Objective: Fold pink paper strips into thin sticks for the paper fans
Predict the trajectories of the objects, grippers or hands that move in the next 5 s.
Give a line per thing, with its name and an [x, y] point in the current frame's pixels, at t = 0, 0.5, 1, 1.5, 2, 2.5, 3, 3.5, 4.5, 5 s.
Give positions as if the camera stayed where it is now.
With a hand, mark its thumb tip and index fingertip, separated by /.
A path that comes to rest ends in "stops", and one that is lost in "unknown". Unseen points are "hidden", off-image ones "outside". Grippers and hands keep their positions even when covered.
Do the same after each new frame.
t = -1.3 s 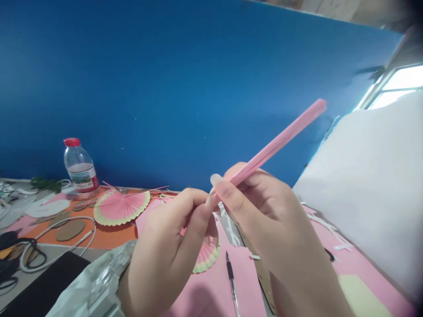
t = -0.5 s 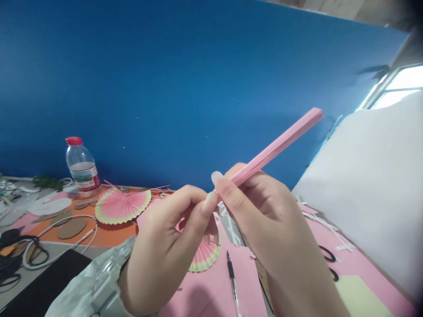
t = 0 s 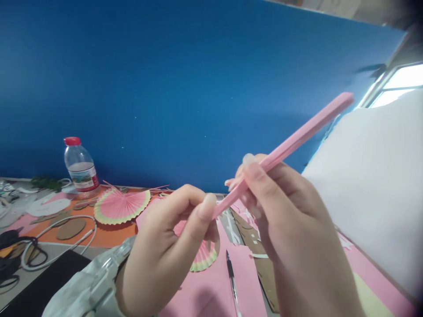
long folded pink paper strip: [266, 165] [273, 157] [277, 156] [286, 149] [273, 152] [285, 154] [267, 162] [284, 177] [249, 201] [231, 152]
left hand: [208, 198]/[214, 232] [216, 198]/[222, 217] [204, 194]/[213, 225] [205, 190]/[213, 231] [204, 201]/[214, 223] [201, 193]/[209, 226] [198, 190]/[207, 225] [201, 195]/[195, 231] [189, 197]/[169, 252] [118, 153]/[98, 209]
right hand: [244, 154]/[241, 191] [219, 174]/[229, 214] [221, 167]/[231, 208] [217, 169]/[223, 206] [217, 168]/[219, 208] [217, 168]/[227, 202] [206, 169]/[216, 208] [200, 175]/[209, 219] [206, 177]/[219, 226] [349, 133]/[373, 180]

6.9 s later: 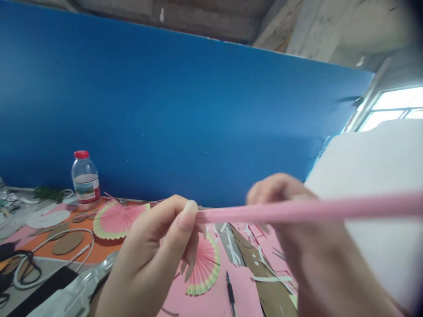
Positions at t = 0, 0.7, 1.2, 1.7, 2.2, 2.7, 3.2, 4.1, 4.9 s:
long folded pink paper strip: [297, 211] [282, 186] [241, 172] [224, 164] [226, 163] [250, 151] [245, 159] [270, 163] [280, 174]
left hand: [187, 199]/[189, 250] [207, 215]/[204, 272] [208, 216]/[213, 263] [202, 216]/[196, 268] [203, 219]/[198, 267] [212, 219]/[209, 267] [210, 221]/[208, 263] [206, 217]/[200, 259] [208, 216]/[204, 261]

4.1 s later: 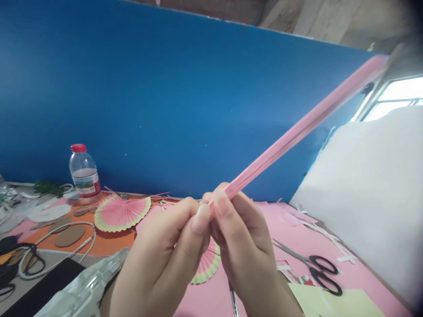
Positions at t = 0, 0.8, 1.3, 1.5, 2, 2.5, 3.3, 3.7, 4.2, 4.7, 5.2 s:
long folded pink paper strip: [278, 150] [288, 162] [262, 170] [246, 179] [253, 206] [220, 251] [215, 253] [223, 249] [218, 242] [224, 238] [218, 237]
left hand: [206, 210]/[200, 252] [208, 208]/[204, 254] [207, 209]/[204, 248] [211, 206]/[206, 243] [225, 221]/[205, 263] [222, 218]/[227, 238] [202, 215]/[201, 250] [208, 219]/[201, 260] [206, 214]/[207, 262] [207, 213]/[204, 256] [207, 208]/[200, 258]
right hand: [218, 194]/[216, 232] [213, 188]/[216, 227] [209, 190]/[212, 227] [215, 184]/[213, 218] [299, 159]/[294, 185] [231, 169]/[236, 203] [216, 215]/[225, 238] [220, 218]/[228, 234] [220, 217]/[222, 252] [223, 216]/[220, 243] [217, 212]/[227, 245]

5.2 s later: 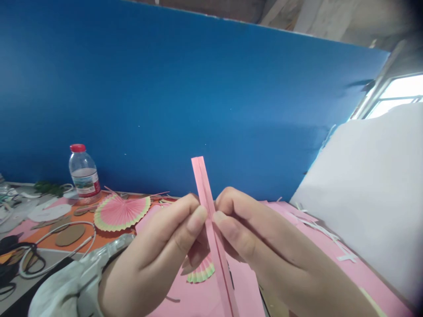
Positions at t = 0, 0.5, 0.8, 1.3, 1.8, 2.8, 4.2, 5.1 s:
long folded pink paper strip: [214, 236] [210, 235] [221, 233] [215, 221] [210, 210] [207, 203] [210, 183] [208, 175]
left hand: [203, 207]/[196, 256] [201, 201]/[196, 239] [207, 209]/[210, 233] [205, 205]/[202, 228] [201, 206]/[195, 229] [202, 208]/[203, 228] [206, 212]/[205, 227] [205, 211]/[205, 231]
right hand: [214, 211]/[224, 244] [214, 216]/[231, 241] [221, 207]/[232, 231] [224, 207]/[232, 227] [216, 209]/[231, 228] [216, 208]/[228, 231] [217, 210]/[233, 230] [218, 211]/[238, 233]

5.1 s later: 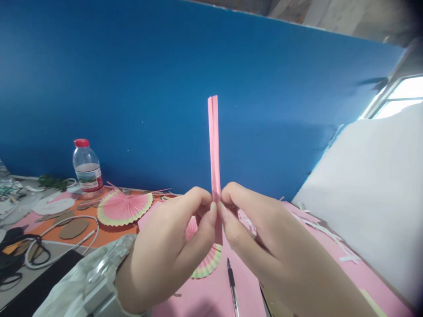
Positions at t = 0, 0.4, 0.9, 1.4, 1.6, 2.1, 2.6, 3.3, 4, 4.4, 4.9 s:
long folded pink paper strip: [215, 172] [216, 169] [213, 161] [219, 168] [211, 157] [211, 148] [211, 147] [217, 166] [240, 148] [261, 140] [269, 150]
left hand: [212, 207]/[212, 228] [211, 207]/[208, 230] [206, 203]/[207, 220] [214, 211]/[212, 240] [207, 206]/[207, 230] [204, 211]/[202, 232] [211, 211]/[207, 235] [214, 216]/[206, 235] [226, 219]/[209, 252] [225, 217]/[209, 254] [215, 206]/[213, 241]
right hand: [226, 208]/[247, 230] [226, 213]/[245, 237] [223, 212]/[235, 231] [227, 206]/[234, 230] [226, 213]/[232, 235] [223, 211]/[242, 230] [219, 213]/[236, 233] [228, 200]/[234, 238] [218, 194]/[223, 206] [234, 181]/[236, 198] [234, 182]/[232, 196]

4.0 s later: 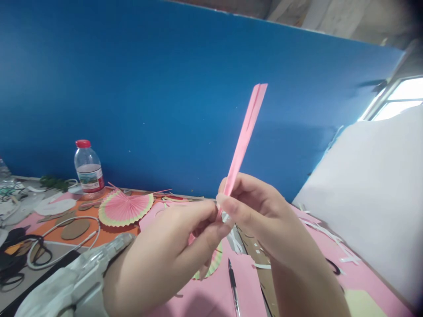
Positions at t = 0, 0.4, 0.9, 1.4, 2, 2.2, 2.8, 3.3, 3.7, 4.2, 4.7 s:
long folded pink paper strip: [241, 150] [262, 143] [269, 152] [242, 153] [247, 175] [254, 182] [245, 172] [236, 170] [236, 170] [239, 164] [236, 163]
left hand: [227, 219]/[211, 252] [226, 218]/[211, 254] [216, 207]/[215, 241] [204, 203]/[203, 231] [209, 211]/[212, 219] [210, 214]/[213, 226] [207, 207]/[207, 217] [203, 202]/[206, 210] [204, 202]/[206, 213] [215, 205]/[222, 232] [216, 200]/[226, 231]
right hand: [220, 195]/[225, 206] [235, 182]/[238, 199] [235, 184]/[234, 197] [215, 188]/[204, 189] [253, 173]/[243, 169] [284, 161]/[275, 156] [236, 181]/[228, 193] [225, 190]/[213, 195] [220, 197]/[206, 192] [218, 185]/[226, 202] [217, 178]/[219, 198]

